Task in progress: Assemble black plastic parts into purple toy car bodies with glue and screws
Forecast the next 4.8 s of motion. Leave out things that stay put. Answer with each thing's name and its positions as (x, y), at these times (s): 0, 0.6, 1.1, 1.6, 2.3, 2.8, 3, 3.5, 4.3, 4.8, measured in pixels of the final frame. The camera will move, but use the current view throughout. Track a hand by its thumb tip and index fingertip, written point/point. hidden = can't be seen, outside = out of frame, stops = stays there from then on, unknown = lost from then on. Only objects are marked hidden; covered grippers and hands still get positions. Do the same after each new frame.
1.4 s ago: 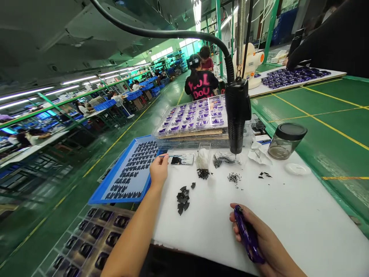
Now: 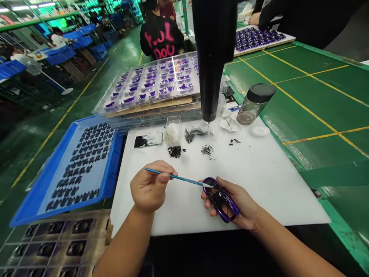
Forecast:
purple toy car body: (220, 199) (220, 201) (220, 201) (220, 201) (220, 202) (220, 201) (220, 201) (221, 204) stops
thin blue glue brush: (178, 178) (184, 176) (180, 176) (184, 177) (177, 176) (180, 178) (178, 177) (174, 176) (168, 179) (91, 170)
left hand: (169, 173)/(171, 173) (177, 171)/(179, 172) (174, 172)/(176, 172) (179, 173)/(181, 174) (171, 171)/(174, 172) (177, 174)/(180, 175) (174, 173)/(176, 173) (168, 172)/(170, 172) (163, 176)/(167, 176) (60, 170)/(79, 167)
right hand: (215, 177)/(203, 186) (214, 178)/(202, 186) (214, 178)/(201, 185) (214, 178)/(201, 184) (214, 179)/(201, 184) (213, 179)/(202, 184) (213, 179)/(202, 184) (213, 181)/(202, 190) (213, 185)/(198, 192) (214, 184)/(200, 189)

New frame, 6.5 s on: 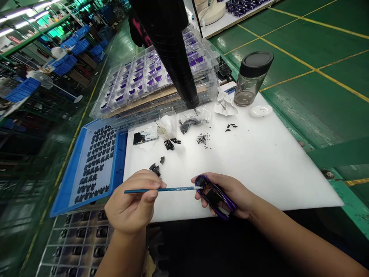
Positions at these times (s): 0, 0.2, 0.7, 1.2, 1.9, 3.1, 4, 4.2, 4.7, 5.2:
thin blue glue brush: (163, 189) (164, 189) (163, 190) (136, 185) (130, 145) stops
small purple car panel: hidden hidden hidden hidden hidden hidden (103, 83) (129, 130) (188, 172) (200, 177)
left hand: (157, 188)/(159, 186) (158, 189)/(160, 187) (157, 190)/(159, 188) (120, 185)/(124, 183) (116, 145)/(121, 146) (135, 86)/(132, 86) (114, 84)/(115, 84) (124, 127)/(124, 127) (188, 170)/(190, 164) (199, 177)/(202, 177)

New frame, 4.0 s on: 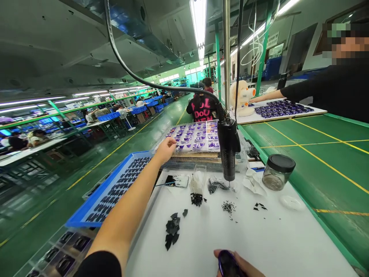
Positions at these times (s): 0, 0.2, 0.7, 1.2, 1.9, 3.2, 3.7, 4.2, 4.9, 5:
small purple car panel: (172, 142) (176, 178) (213, 238) (224, 252) (225, 254) hidden hidden hidden hidden hidden
small black plastic part: hidden hidden hidden hidden hidden hidden (193, 200) (192, 213) (201, 238) (204, 244)
left hand: (178, 144)/(177, 144) (175, 174)/(173, 174) (214, 237)/(215, 231) (224, 251)/(225, 253) (223, 252)/(225, 254) (185, 210)/(185, 207) (191, 202)/(191, 204) (189, 215)/(191, 216) (199, 238)/(203, 240) (199, 244)/(204, 243)

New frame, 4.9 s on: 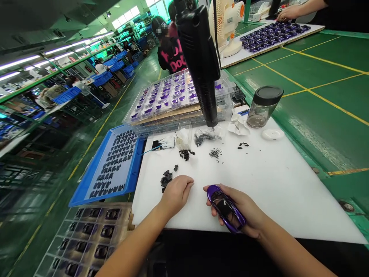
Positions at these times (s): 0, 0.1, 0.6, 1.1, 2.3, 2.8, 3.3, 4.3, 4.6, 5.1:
purple toy car body: (225, 209) (226, 209) (225, 208) (225, 209) (226, 214) (223, 222) (216, 213) (233, 205) (227, 199) (221, 195)
black electric screwdriver: (199, 63) (199, 63) (199, 63) (199, 63) (199, 63) (199, 63) (199, 63) (192, 95) (190, 106) (184, 149)
small black plastic part: (193, 182) (195, 186) (201, 194) (213, 194) hidden hidden hidden hidden hidden hidden
left hand: (191, 183)/(195, 183) (191, 187)/(196, 185) (198, 202)/(203, 199) (208, 199)/(215, 199) (211, 214)/(218, 186) (209, 222)/(214, 205) (208, 214)/(207, 193) unknown
right hand: (218, 184)/(206, 187) (218, 184)/(206, 188) (217, 185)/(205, 189) (216, 185)/(207, 193) (217, 188)/(205, 195) (218, 200)/(211, 208) (215, 222)/(207, 201) (235, 192)/(224, 194) (230, 187)/(218, 191) (224, 182)/(214, 184)

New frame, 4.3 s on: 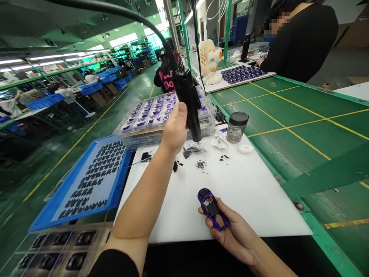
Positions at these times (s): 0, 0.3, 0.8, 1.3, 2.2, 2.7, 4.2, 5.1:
purple toy car body: (213, 209) (209, 205) (204, 201) (205, 201) (206, 202) (206, 202) (199, 201) (200, 203)
black electric screwdriver: (180, 120) (178, 126) (173, 157) (178, 156) (184, 161) (183, 162) (202, 148) (189, 137)
right hand: (215, 197)/(207, 200) (211, 193)/(202, 198) (207, 189)/(198, 192) (208, 189)/(198, 191) (208, 188)/(200, 189) (209, 188)/(200, 190) (196, 212)/(195, 195) (205, 176)/(210, 180)

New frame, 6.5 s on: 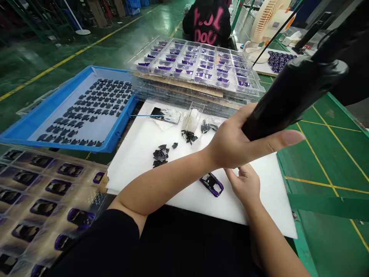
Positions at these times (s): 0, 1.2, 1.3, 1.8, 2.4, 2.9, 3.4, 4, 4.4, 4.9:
purple toy car body: (212, 184) (212, 184) (212, 184) (210, 182) (231, 211) (224, 219) (221, 219) (224, 215) (228, 216) (237, 216)
black electric screwdriver: (285, 100) (288, 99) (288, 99) (306, 75) (306, 43) stops
left hand: (304, 133)/(268, 129) (306, 142)/(266, 133) (305, 142)/(265, 132) (311, 117)/(307, 77) (214, 246)/(221, 198) (205, 249)/(213, 205) (204, 205)/(205, 198) (204, 208)/(209, 194) (205, 213)/(211, 195) (213, 219)/(232, 214)
right hand: (226, 165)/(226, 166) (223, 167)/(229, 171) (221, 169)/(229, 169) (204, 187)/(211, 174) (229, 226)/(218, 195) (219, 236)/(215, 204) (221, 224)/(223, 199) (226, 223)/(233, 207) (225, 225)/(238, 202) (244, 223)/(227, 194)

